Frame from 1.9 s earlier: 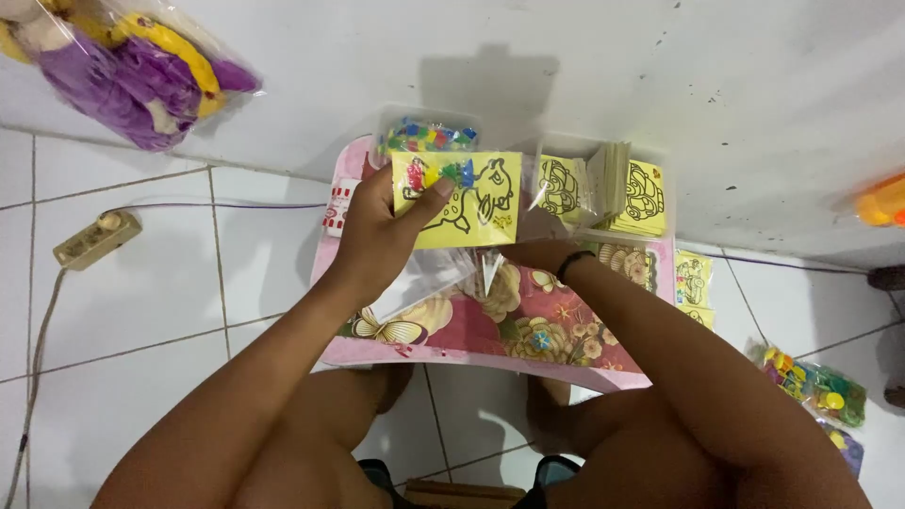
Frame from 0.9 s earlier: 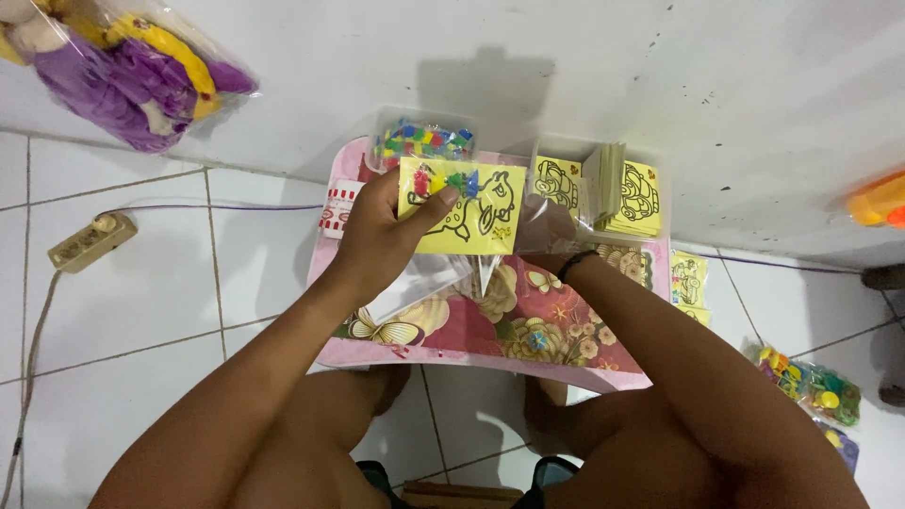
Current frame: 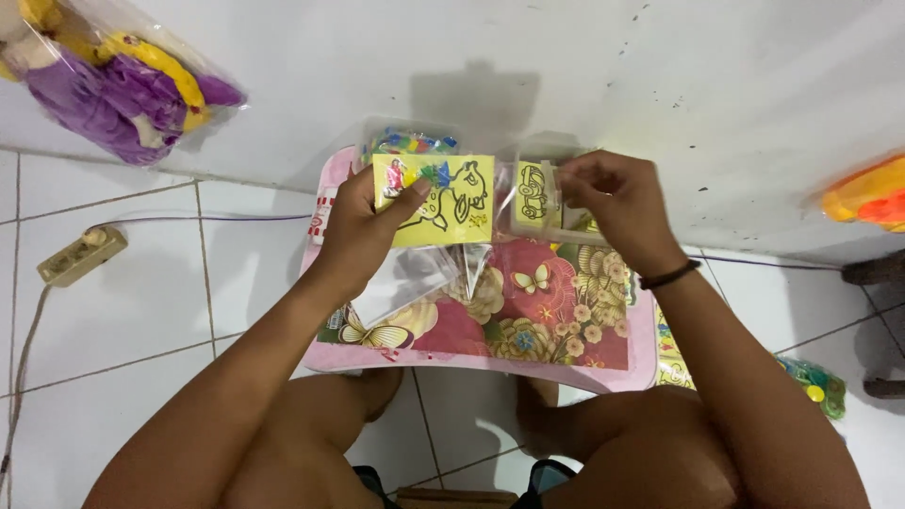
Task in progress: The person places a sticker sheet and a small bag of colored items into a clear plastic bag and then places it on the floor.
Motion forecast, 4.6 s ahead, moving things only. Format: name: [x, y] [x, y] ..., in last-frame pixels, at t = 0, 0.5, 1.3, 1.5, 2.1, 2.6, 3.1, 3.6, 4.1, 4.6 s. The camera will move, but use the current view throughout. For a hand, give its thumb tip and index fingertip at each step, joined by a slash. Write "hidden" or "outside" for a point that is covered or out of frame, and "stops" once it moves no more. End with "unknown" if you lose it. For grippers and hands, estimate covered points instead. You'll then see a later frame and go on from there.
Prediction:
clear bag with yellow deer sticker sheet and colored packets: [438, 201] [467, 202] [504, 217] [500, 216] [478, 201] [481, 206] [482, 203] [472, 191] [518, 172] [511, 243]
left hand: [414, 189]/[413, 189] [438, 190]/[438, 190] [477, 210]/[477, 206] [497, 225]/[481, 200] [481, 214]/[460, 187] [485, 219]/[467, 188] [480, 221]/[467, 190] [472, 215]/[454, 179] [483, 210]/[454, 164] [476, 212]/[459, 159]
right hand: [555, 182]/[558, 172] [599, 183]/[592, 177] [563, 218]/[552, 200] [557, 215]/[546, 200] [662, 144]/[547, 188] [609, 168]/[519, 200] [567, 214]/[521, 212] [597, 198]/[579, 199] [588, 171]/[582, 185] [559, 217]/[549, 218]

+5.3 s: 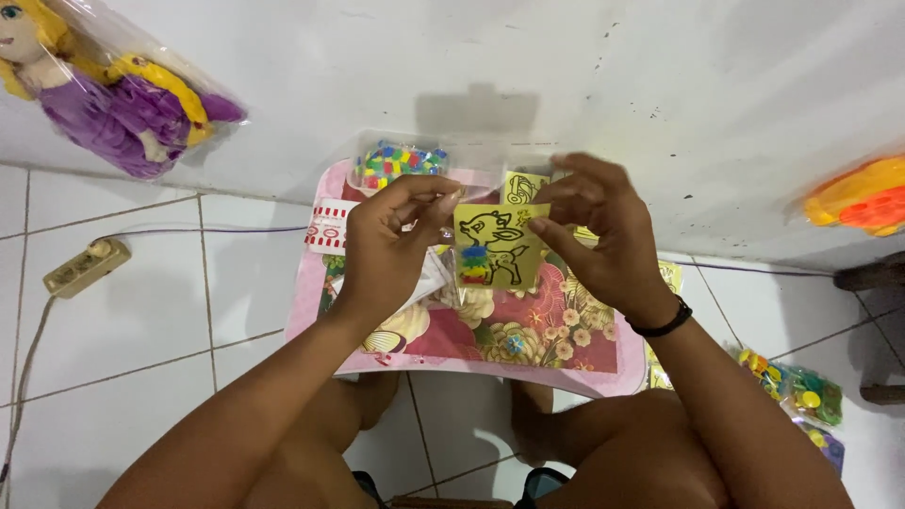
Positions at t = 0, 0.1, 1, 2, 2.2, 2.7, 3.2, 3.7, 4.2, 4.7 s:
clear bag with yellow deer sticker sheet and colored packets: [499, 243] [500, 238] [510, 247] [504, 239] [506, 235] [515, 225] [517, 225] [504, 238] [502, 237] [497, 242]
left hand: [451, 201]/[459, 186] [456, 207]/[461, 186] [462, 221]/[470, 210] [468, 223]/[446, 171] [461, 231]/[446, 161] [475, 242]/[476, 191] [479, 229]/[444, 158] [467, 226]/[455, 164] [468, 222]/[462, 169] [477, 226]/[471, 191]
right hand: [537, 222]/[561, 156] [539, 221]/[539, 174] [546, 214]/[535, 203] [539, 220]/[537, 168] [543, 215]/[544, 166] [552, 206]/[558, 158] [557, 205]/[564, 154] [543, 218]/[549, 160] [539, 228]/[534, 220] [532, 233]/[537, 227]

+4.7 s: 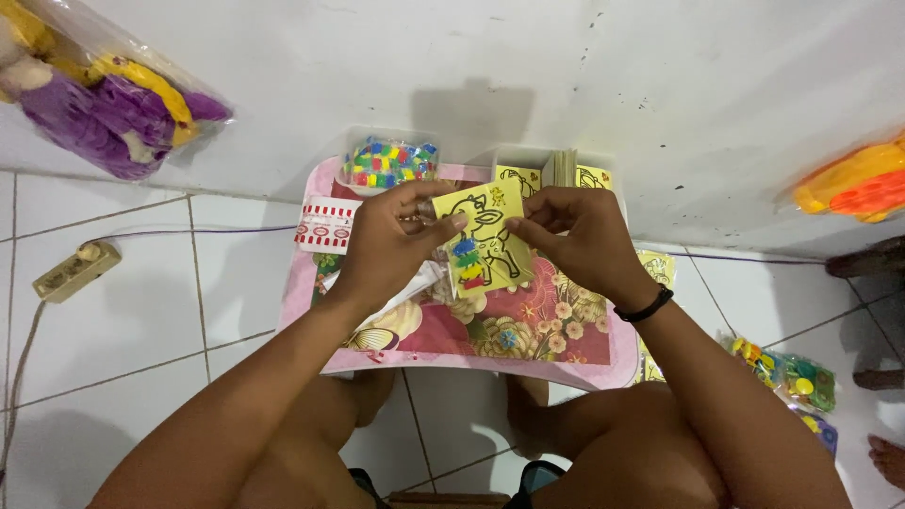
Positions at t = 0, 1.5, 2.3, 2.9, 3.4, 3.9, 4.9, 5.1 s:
clear bag with yellow deer sticker sheet and colored packets: [482, 238] [495, 217] [644, 224] [732, 297] [658, 325] [656, 322] hidden hidden
left hand: [461, 222]/[455, 188] [447, 213]/[439, 177] [570, 268]/[584, 241] [691, 320]/[707, 309] [687, 320]/[696, 315] [672, 317]/[679, 314] [527, 328]/[524, 311] [489, 314]/[489, 302]
right hand: [517, 227]/[522, 222] [536, 207]/[531, 201] [691, 220]/[685, 223] [770, 299]/[765, 307] [679, 325]/[679, 326] [680, 321]/[688, 319] [571, 277]/[593, 281] [530, 290]/[549, 288]

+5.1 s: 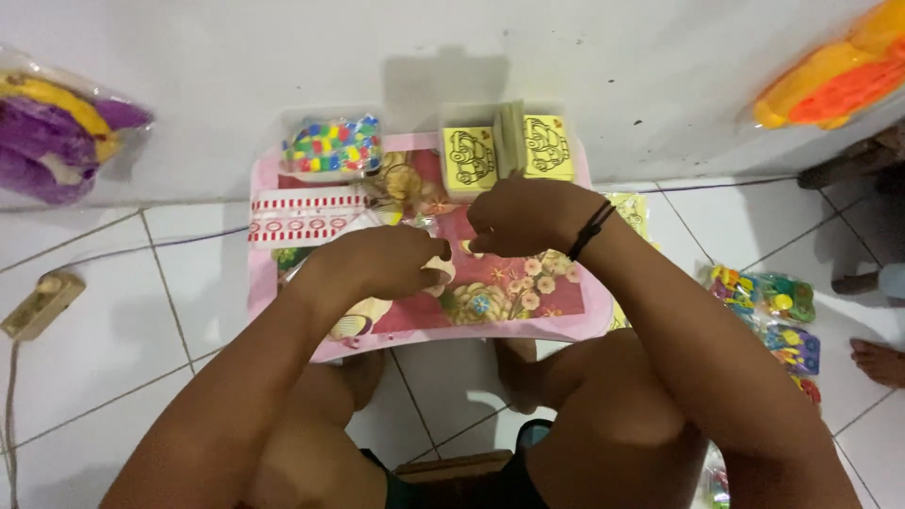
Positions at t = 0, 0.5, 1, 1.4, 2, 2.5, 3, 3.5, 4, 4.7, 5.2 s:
clear plastic bag: [414, 245] [414, 245] [415, 261] [424, 240] [427, 220] [426, 211] [417, 202] [420, 221] [408, 206] stops
left hand: [435, 276]/[438, 264] [370, 269]/[379, 267] [371, 273]/[377, 266] [395, 279]/[414, 213] [402, 223]/[407, 230] [397, 222]/[408, 216] [389, 214]/[397, 213] [395, 241]/[403, 224] [374, 234]/[378, 229] stops
right hand: [475, 246]/[497, 242] [455, 289]/[432, 264] [462, 259]/[456, 262] [432, 225]/[426, 243] [451, 200]/[445, 194] [452, 197]/[448, 180] [454, 164]/[445, 177] [439, 183]/[423, 217] [509, 147]/[514, 142] [527, 162]/[533, 159] [545, 131]/[532, 108]

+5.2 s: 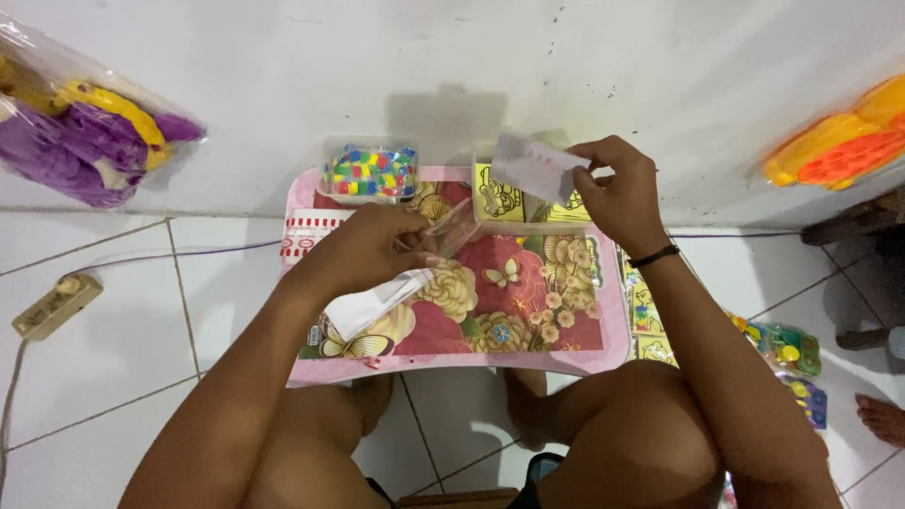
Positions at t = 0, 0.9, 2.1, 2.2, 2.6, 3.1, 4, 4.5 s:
clear plastic bag: [447, 230] [447, 201] [465, 214] [466, 218] [465, 238] [460, 224] [465, 252] [471, 232]
yellow flower sticker sheet: [537, 170] [547, 122] [505, 178] [495, 192] [475, 218] [456, 231] [454, 258] [463, 239]
left hand: [425, 260]/[425, 255] [432, 244]/[439, 238] [436, 243]/[446, 240] [441, 246]/[444, 244] [441, 246]/[456, 239] [446, 233]/[461, 210] [453, 252]/[428, 274] [459, 259]/[461, 248]
right hand: [582, 172]/[572, 150] [579, 158]/[584, 141] [552, 192]/[553, 175] [546, 197]/[541, 179] [526, 204]/[522, 158] [507, 207]/[499, 188] [489, 245]/[494, 232] [501, 222]/[504, 217]

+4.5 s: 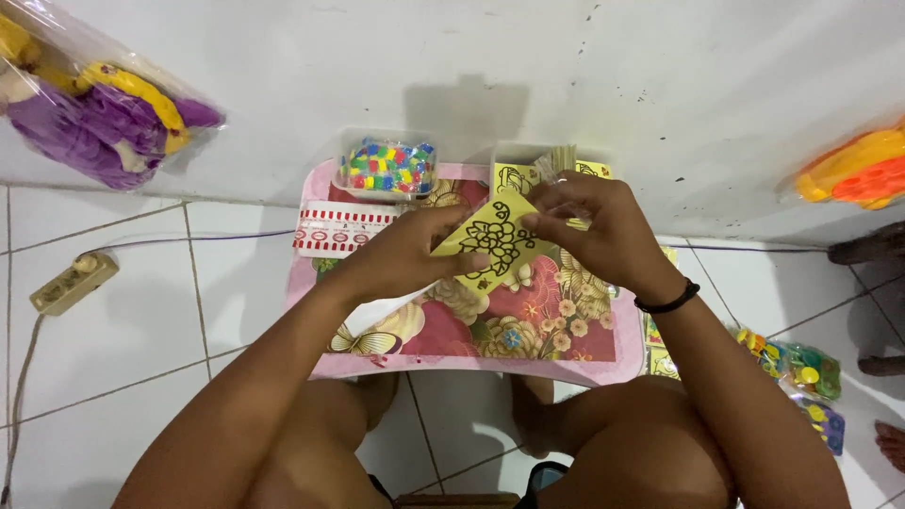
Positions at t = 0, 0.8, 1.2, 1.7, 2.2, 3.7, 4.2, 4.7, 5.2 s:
clear plastic bag: [498, 233] [498, 236] [480, 223] [362, 149] [319, 132] [427, 205] [467, 250] [479, 265] [479, 263]
yellow flower sticker sheet: [489, 240] [484, 247] [460, 237] [354, 180] [316, 165] [416, 222] [446, 266] [459, 279] [457, 275]
small bag of colored items: hidden hidden hidden hidden hidden [457, 140] [543, 190] [512, 266] [478, 256]
left hand: [485, 261]/[486, 249] [466, 249]/[485, 230] [442, 242]/[457, 222] [345, 190]/[346, 184] [303, 169]/[309, 159] [397, 230]/[409, 213] [431, 264]/[446, 238] [442, 264]/[462, 241] [453, 269]/[463, 245]
right hand: [529, 224]/[532, 219] [533, 216]/[528, 208] [535, 212]/[533, 207] [508, 236]/[500, 226] [433, 182]/[424, 173] [476, 120]/[467, 112] [568, 161]/[551, 153] [528, 237]/[528, 222] [500, 229]/[508, 236]

